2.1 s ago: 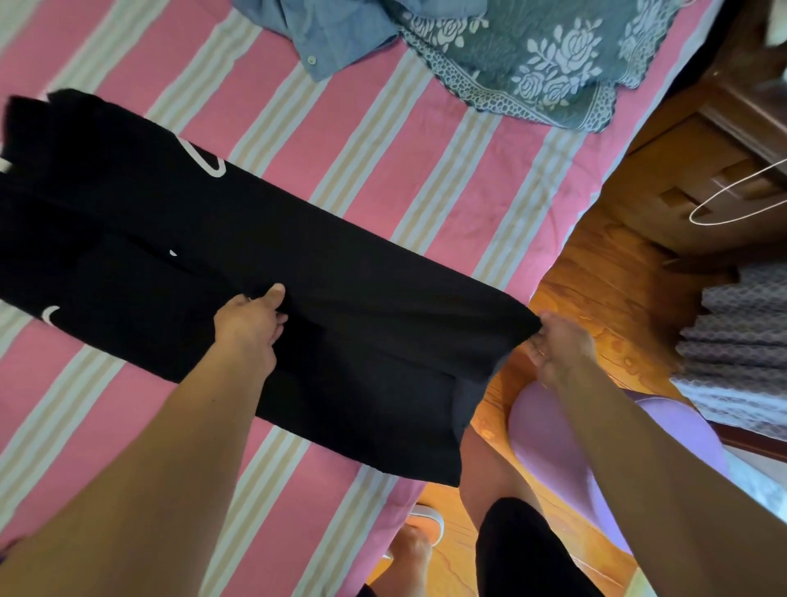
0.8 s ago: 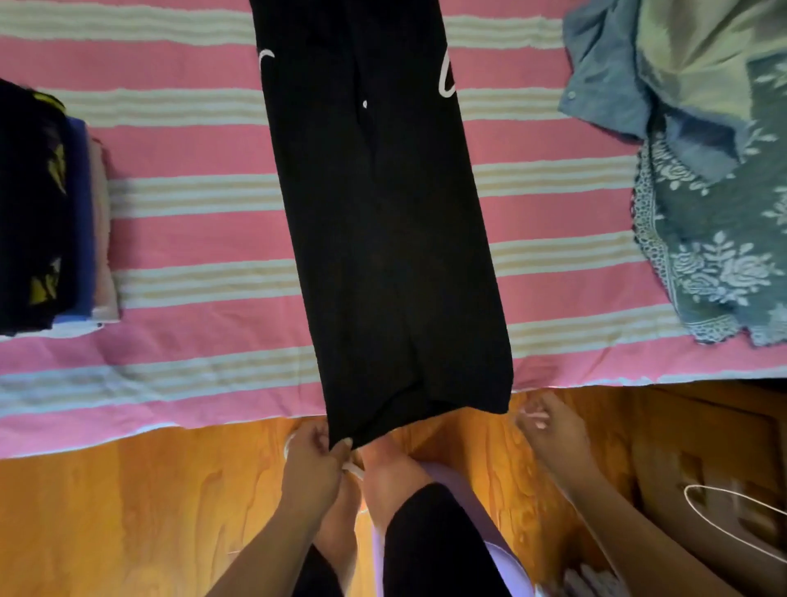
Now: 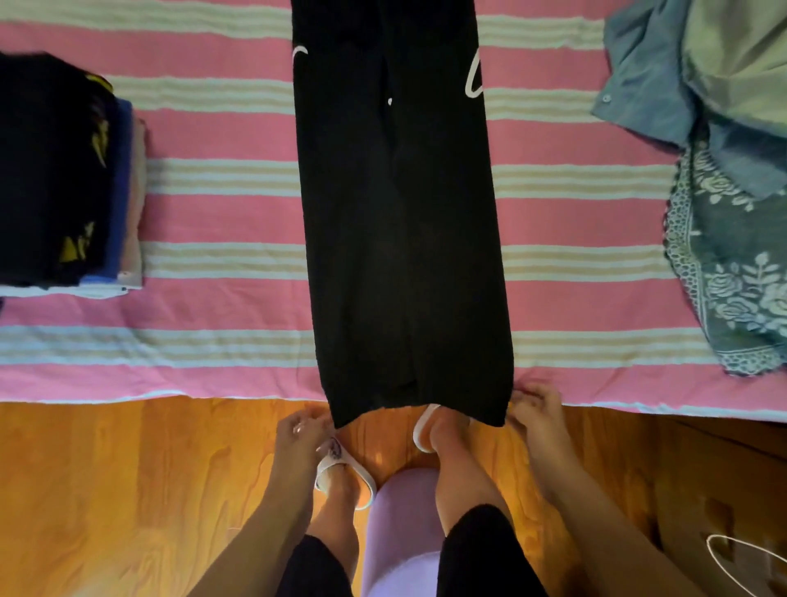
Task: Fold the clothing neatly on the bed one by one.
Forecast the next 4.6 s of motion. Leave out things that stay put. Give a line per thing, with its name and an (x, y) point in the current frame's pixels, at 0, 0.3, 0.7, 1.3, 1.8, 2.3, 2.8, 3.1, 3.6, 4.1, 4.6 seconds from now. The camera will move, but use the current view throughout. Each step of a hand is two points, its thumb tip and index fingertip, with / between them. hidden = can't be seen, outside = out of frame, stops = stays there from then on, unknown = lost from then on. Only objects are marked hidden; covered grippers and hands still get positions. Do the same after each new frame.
black shirt with white lettering: (400, 185) (401, 194) (404, 193) (398, 199) (397, 200) (393, 137) (402, 220) (403, 234) stops
left hand: (376, 425)/(368, 462) (343, 402)/(354, 407) (319, 335)/(335, 340) (320, 316)/(322, 336) (297, 102)/(272, 103) (301, 6)/(308, 1) (297, 191)/(310, 162) (292, 224)/(308, 192) (317, 299)/(312, 307) (301, 172)/(297, 170) (318, 295)/(317, 310)
right hand: (503, 400)/(514, 386) (512, 400)/(501, 404) (540, 312)/(525, 318) (503, 305)/(506, 315) (465, 112)/(493, 89) (442, 5)/outside (497, 173)/(484, 150) (517, 180)/(503, 151) (484, 252)/(496, 250) (470, 162)/(474, 148) (492, 275)/(499, 262)

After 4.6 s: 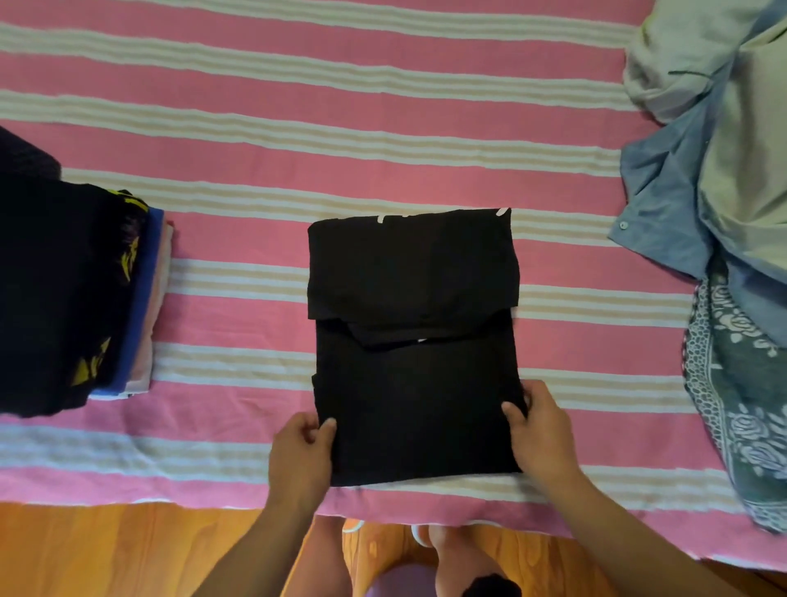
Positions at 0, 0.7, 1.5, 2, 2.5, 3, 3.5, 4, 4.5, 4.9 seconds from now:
black shirt with white lettering: (416, 347) (416, 342) (409, 272) (414, 265) (395, 291) (252, 320) (257, 307) (220, 309) (234, 308) (234, 308)
light blue shirt with beige lining: (732, 179) (732, 179) (732, 179) (732, 179) (732, 179) (732, 179) (732, 179) (732, 179) outside (770, 168)
left hand: (328, 414)/(326, 429) (339, 463)/(363, 406) (310, 261)/(300, 235) (411, 272)/(396, 230) (314, 294)/(308, 290) (220, 435)/(222, 453) (191, 346)/(171, 296) (279, 386)/(287, 353) (618, 290)/(610, 283) outside/(725, 68)
right hand: (508, 402)/(515, 385) (529, 460)/(494, 406) (499, 227)/(503, 212) (430, 251)/(439, 216) (446, 263)/(453, 264) (273, 224)/(294, 199) (263, 266)/(285, 246) (629, 320)/(630, 299) outside outside

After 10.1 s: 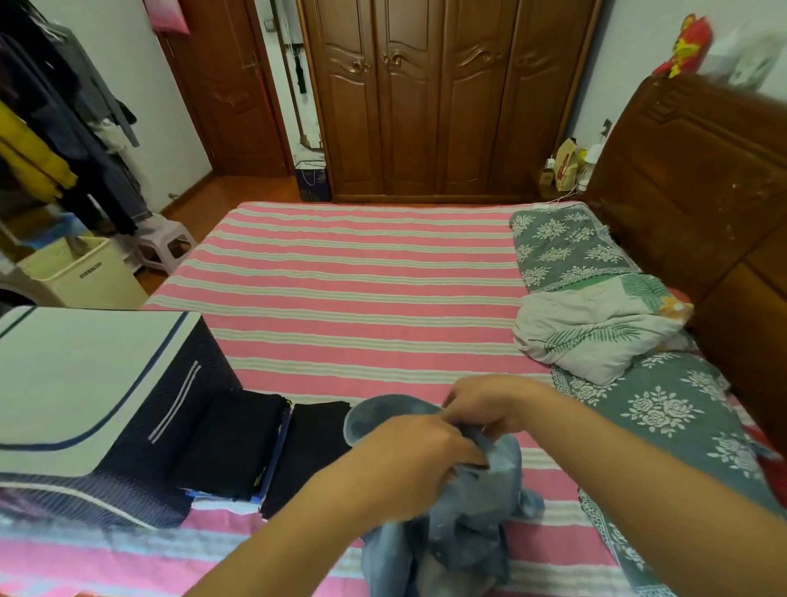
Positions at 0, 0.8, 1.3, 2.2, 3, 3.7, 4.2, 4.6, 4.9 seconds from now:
light blue shirt with beige lining: (443, 511) (436, 497) (438, 488) (439, 447) (441, 441) (414, 479) (398, 502) (391, 492) (387, 461)
left hand: (445, 460)/(486, 456) (378, 423)/(398, 412) (366, 388)/(383, 380) (375, 374)/(361, 337) (422, 306)/(435, 301) (377, 368)/(388, 384) (385, 392)/(374, 384) (406, 470)/(387, 467) (306, 409)/(303, 403)
right hand: (431, 426)/(445, 437) (471, 376)/(473, 400) (472, 367)/(453, 391) (503, 327)/(486, 318) (437, 363)/(433, 350) (425, 386)/(434, 406) (400, 416)/(412, 430) (408, 396)/(396, 403) (444, 340)/(437, 332)

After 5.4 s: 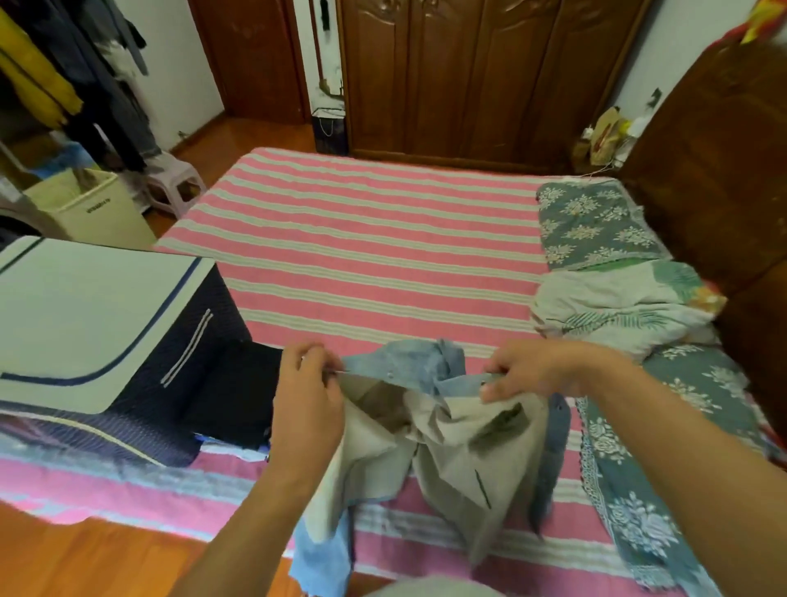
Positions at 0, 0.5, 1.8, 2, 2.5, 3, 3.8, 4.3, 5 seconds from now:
light blue shirt with beige lining: (430, 443) (401, 477) (421, 476) (419, 467) (463, 454) (458, 470) (444, 492) (432, 487) (469, 502)
left hand: (323, 381)/(338, 373) (383, 425)/(380, 444) (417, 411)/(431, 418) (415, 377)/(405, 387) (433, 470)/(433, 474) (451, 392)/(432, 420) (440, 423)/(453, 448) (406, 396)/(419, 413) (420, 428)/(435, 442)
right hand: (481, 392)/(501, 395) (400, 424)/(386, 441) (424, 447)/(415, 407) (465, 427)/(465, 435) (494, 313)/(509, 327) (467, 372)/(475, 379) (457, 426)/(445, 408) (470, 465)/(480, 478) (493, 406)/(505, 405)

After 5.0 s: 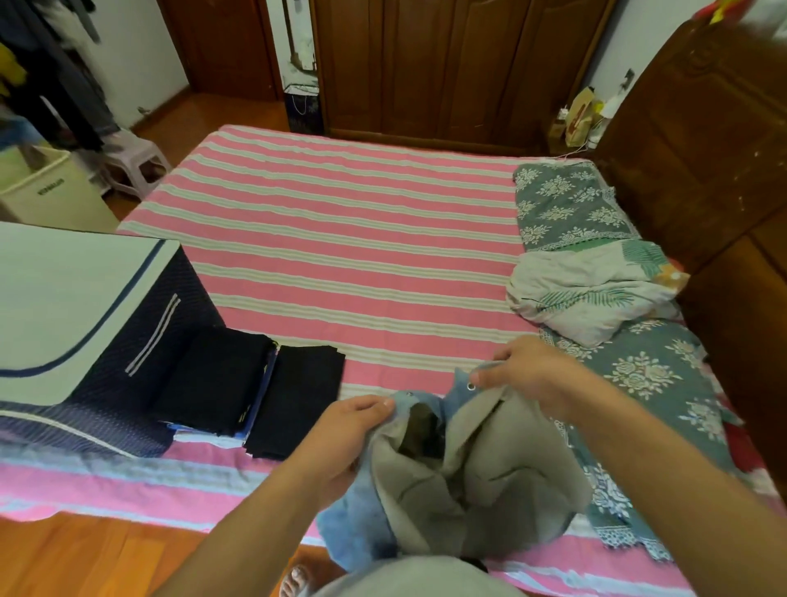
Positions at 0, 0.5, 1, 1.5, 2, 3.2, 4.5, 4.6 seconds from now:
light blue shirt with beige lining: (443, 474) (426, 479) (427, 474) (423, 478) (428, 479) (431, 479) (450, 475) (454, 470)
left hand: (395, 405)/(409, 418) (409, 418)/(433, 427) (416, 422)/(440, 431) (411, 412)/(413, 399) (411, 417)/(412, 410) (403, 425)/(400, 419) (398, 481)/(379, 468) (384, 472)/(367, 467)
right hand: (466, 380)/(478, 379) (426, 403)/(435, 435) (424, 417)/(432, 447) (430, 426)/(413, 418) (428, 438)/(410, 429) (421, 437)/(408, 426) (497, 394)/(527, 395) (510, 371)/(529, 378)

